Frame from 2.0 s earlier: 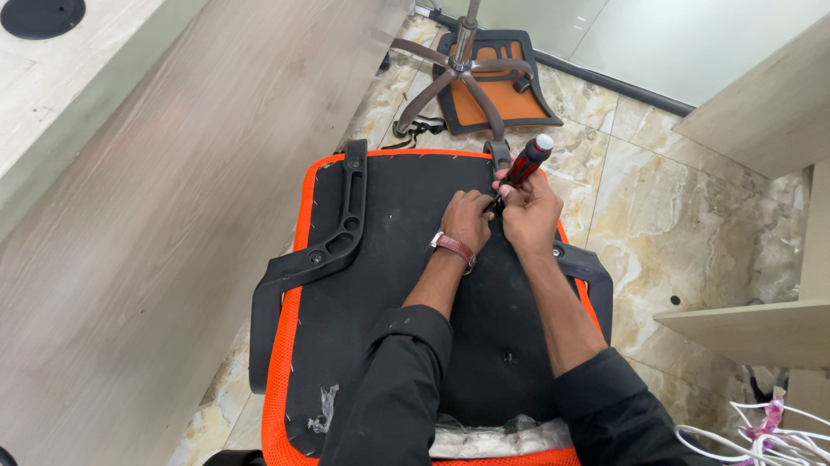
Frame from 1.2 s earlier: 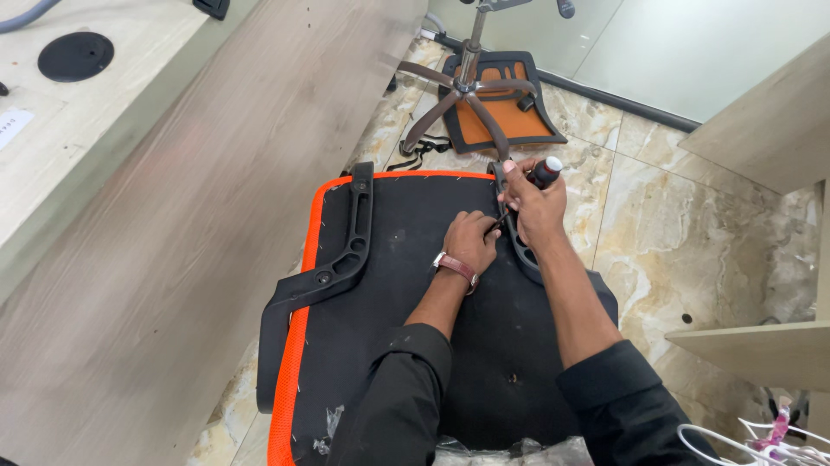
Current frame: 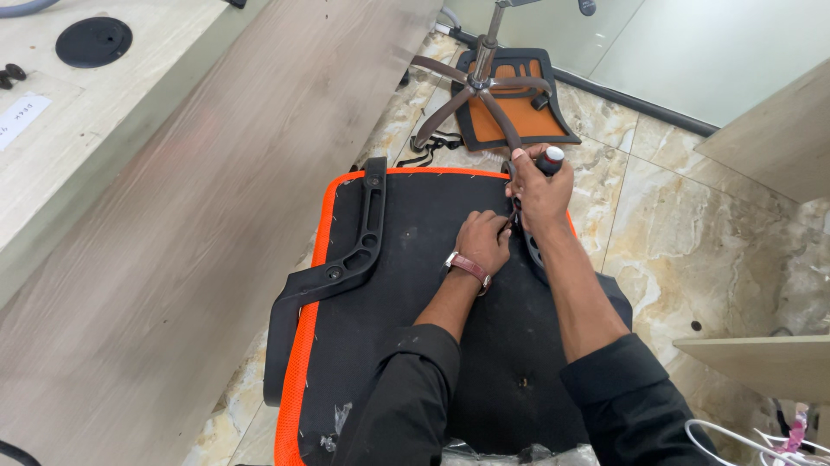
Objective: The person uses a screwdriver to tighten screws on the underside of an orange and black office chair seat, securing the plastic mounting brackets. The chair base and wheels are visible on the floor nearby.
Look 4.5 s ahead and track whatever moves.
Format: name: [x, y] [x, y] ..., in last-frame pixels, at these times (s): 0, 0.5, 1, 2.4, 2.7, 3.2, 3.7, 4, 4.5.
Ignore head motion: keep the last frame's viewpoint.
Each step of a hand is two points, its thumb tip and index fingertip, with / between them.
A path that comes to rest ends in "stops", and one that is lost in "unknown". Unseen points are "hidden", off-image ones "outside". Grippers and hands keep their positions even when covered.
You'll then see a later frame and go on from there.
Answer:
red and black screwdriver: [537, 179] [545, 185] [541, 187] [545, 189] [545, 193] [545, 196] [545, 184] [547, 186] [571, 186]
right hand: [517, 152]/[524, 160] [526, 157]/[528, 161] [513, 169]/[517, 179] [525, 162]/[526, 174] [523, 168]/[526, 176] [538, 166]/[531, 160] [532, 146]/[536, 171] [533, 149]/[537, 172] [556, 162]/[562, 171]

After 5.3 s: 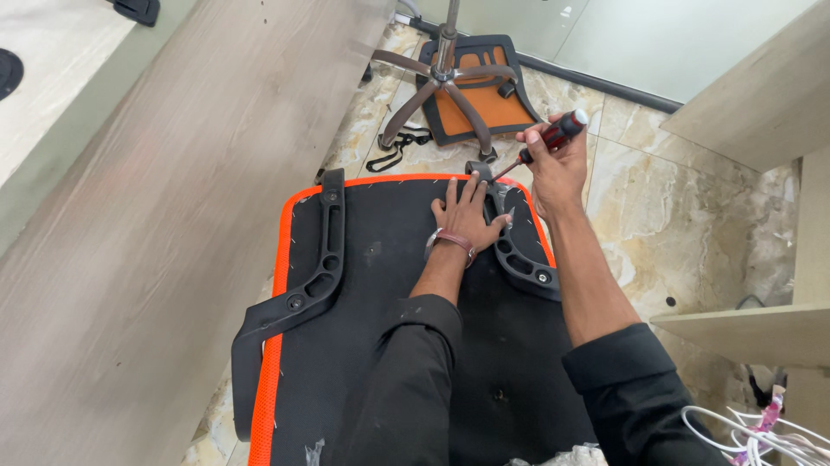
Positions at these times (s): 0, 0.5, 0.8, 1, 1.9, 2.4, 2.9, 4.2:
red and black screwdriver: [539, 148] [531, 144] [530, 144] [529, 142] [523, 143] [520, 145] [518, 138] [517, 137]
right hand: [530, 133]/[552, 119] [519, 132]/[538, 118] [515, 135]/[535, 121] [516, 130]/[530, 118] [508, 120]/[519, 133] [495, 148]/[517, 139] [496, 155]/[508, 134] [500, 158]/[506, 129]

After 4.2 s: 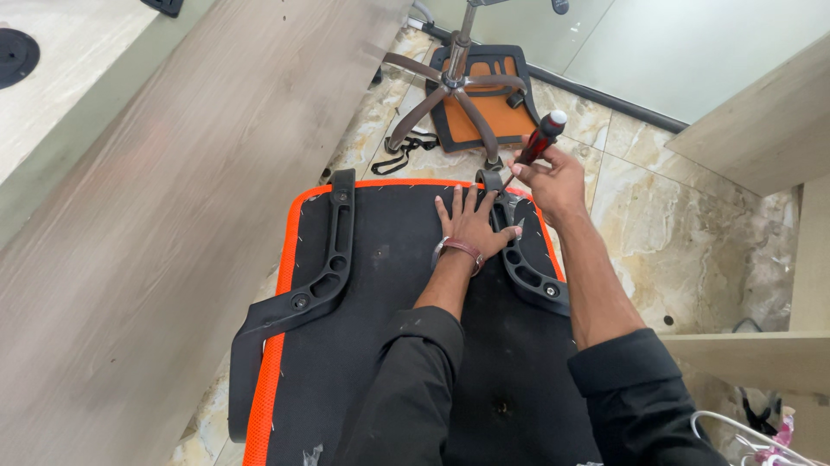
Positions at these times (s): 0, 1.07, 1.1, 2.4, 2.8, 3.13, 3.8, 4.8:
red and black screwdriver: [533, 149] [528, 145] [526, 144] [542, 198] [550, 220] [539, 228] [524, 217] [510, 202]
left hand: [521, 233]/[492, 191] [521, 234]/[493, 190] [520, 234]/[493, 190] [470, 248]/[472, 243] [471, 253]/[474, 251] [469, 257]/[472, 252] [473, 257]/[474, 252] [476, 254]/[479, 242]
right hand: [515, 168]/[522, 140] [511, 133]/[516, 138] [507, 134]/[513, 138] [528, 185]/[526, 190] [536, 205]/[533, 210] [528, 213]/[528, 213] [502, 205]/[506, 202] [483, 186]/[499, 200]

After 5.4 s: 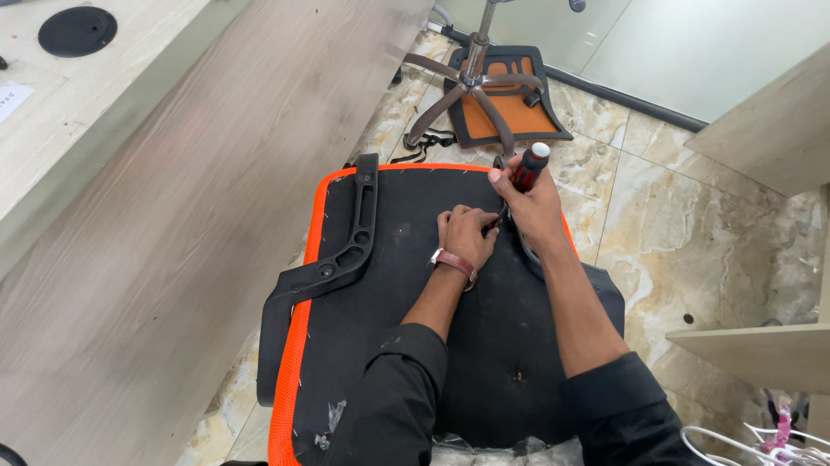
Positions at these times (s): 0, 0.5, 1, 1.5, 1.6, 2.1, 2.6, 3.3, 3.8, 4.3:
red and black screwdriver: [521, 180] [529, 177] [530, 179] [518, 177] [521, 178] [542, 183] [551, 192] [549, 191] stops
right hand: [494, 173]/[509, 166] [509, 165]/[516, 173] [502, 192]/[515, 176] [507, 202]/[508, 175] [508, 204]/[511, 180] [525, 203]/[527, 181] [513, 211]/[527, 192] [509, 212]/[525, 194] [509, 214]/[519, 194] [502, 215]/[517, 191]

